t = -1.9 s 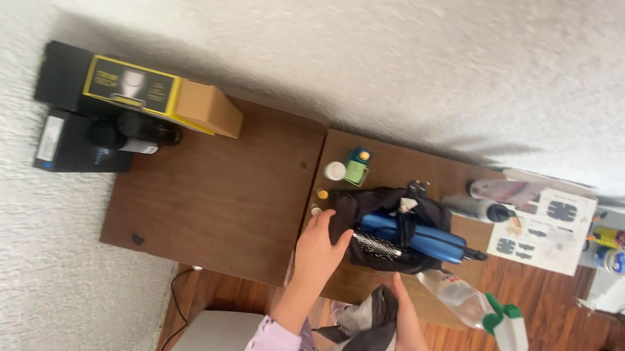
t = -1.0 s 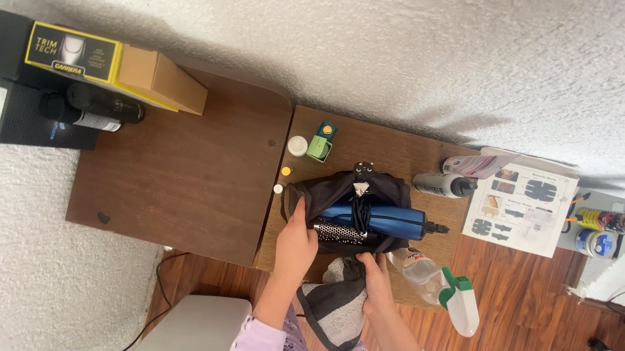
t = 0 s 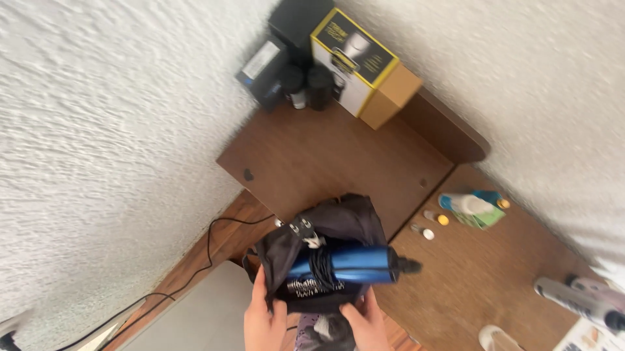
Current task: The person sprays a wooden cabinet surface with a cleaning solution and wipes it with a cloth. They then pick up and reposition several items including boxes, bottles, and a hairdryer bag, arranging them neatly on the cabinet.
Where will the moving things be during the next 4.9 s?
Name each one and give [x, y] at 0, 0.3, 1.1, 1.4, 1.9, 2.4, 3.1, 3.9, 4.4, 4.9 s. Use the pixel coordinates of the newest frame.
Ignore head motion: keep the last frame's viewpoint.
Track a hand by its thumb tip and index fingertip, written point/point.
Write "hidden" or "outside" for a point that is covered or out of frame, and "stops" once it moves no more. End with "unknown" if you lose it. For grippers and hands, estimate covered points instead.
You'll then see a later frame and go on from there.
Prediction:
black bag with blue hairdryer and brush: [322, 258] [275, 176] [266, 160] [270, 156] stops
gray striped cloth: [330, 333] [312, 261] [309, 230] [312, 226] [334, 249] [391, 329] [425, 322] [376, 273] [367, 274] [373, 278]
small vial with white cap: [423, 232] [423, 232] [423, 232] [423, 232] [423, 232] [423, 232] [404, 225] [335, 115] [349, 130] [397, 135]
left hand: [275, 300]/[263, 267] [246, 229]/[229, 205] [246, 210]/[225, 193] [246, 200]/[224, 186] [250, 198]/[223, 189] [386, 244]/[383, 222] [405, 226]/[404, 217] [336, 122]/[331, 110] [351, 138]/[349, 125] [383, 147]/[392, 130]
right hand: [343, 305]/[349, 278] [305, 213]/[306, 194] [296, 182]/[300, 163] [291, 171]/[315, 159] [314, 192]/[326, 179] [397, 273]/[390, 266] [438, 267]/[427, 264] [385, 238]/[377, 237] [376, 244]/[369, 242] [383, 250]/[373, 250]

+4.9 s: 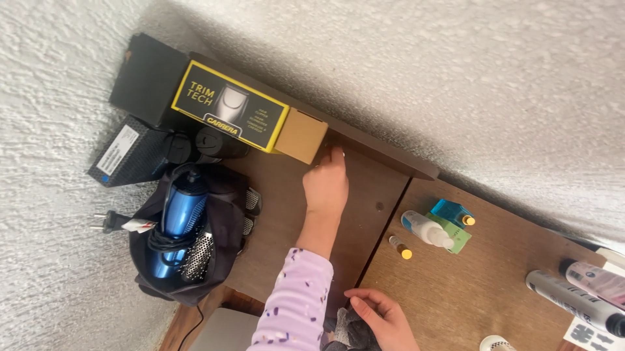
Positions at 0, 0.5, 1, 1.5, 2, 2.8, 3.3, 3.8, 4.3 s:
gray striped cloth: [350, 333] [351, 339] outside outside outside outside outside outside [351, 345]
small vial with white cap: [340, 155] [331, 146] stops
silver bottle with black nozzle: [576, 300] [576, 300] [576, 300] [576, 300] [531, 310] outside outside outside [315, 294]
left hand: [330, 169]/[334, 150] [324, 156]/[326, 146] [369, 187]/[363, 175] [554, 319]/[562, 270] [538, 328]/[528, 294] outside outside outside [321, 318]/[307, 286]
right hand: [353, 297]/[345, 295] [358, 306]/[348, 304] [371, 330]/[362, 326] outside outside outside [424, 317]/[402, 340] outside/[371, 346] [364, 338]/[365, 322]

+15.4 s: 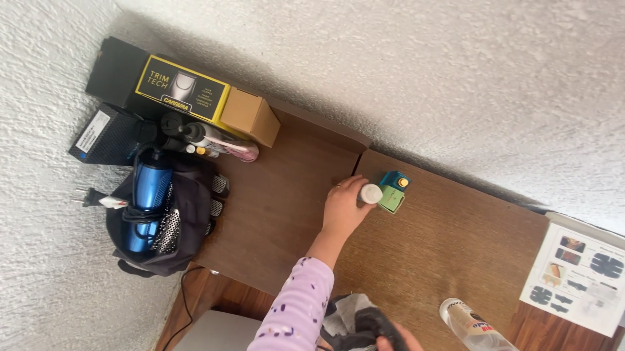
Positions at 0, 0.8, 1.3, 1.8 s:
gray striped cloth: hidden [333, 306] [307, 260] [295, 276]
white bottle with blue label: [369, 195] [310, 311] [246, 212] [239, 174]
left hand: [373, 205]/[367, 185] [324, 334]/[324, 312] [263, 216]/[250, 197] [251, 172]/[229, 162]

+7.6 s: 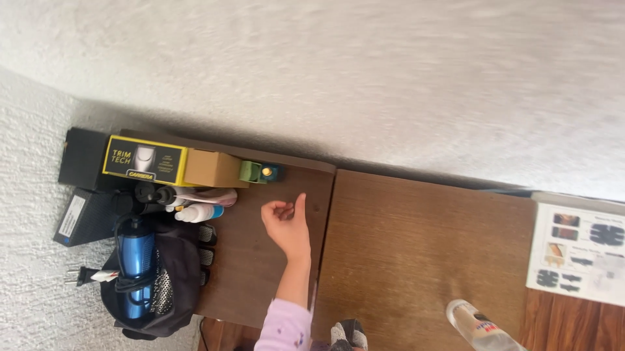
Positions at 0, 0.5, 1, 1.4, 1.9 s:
left hand: [303, 196]/[284, 208] [518, 273]/[502, 270] outside outside outside

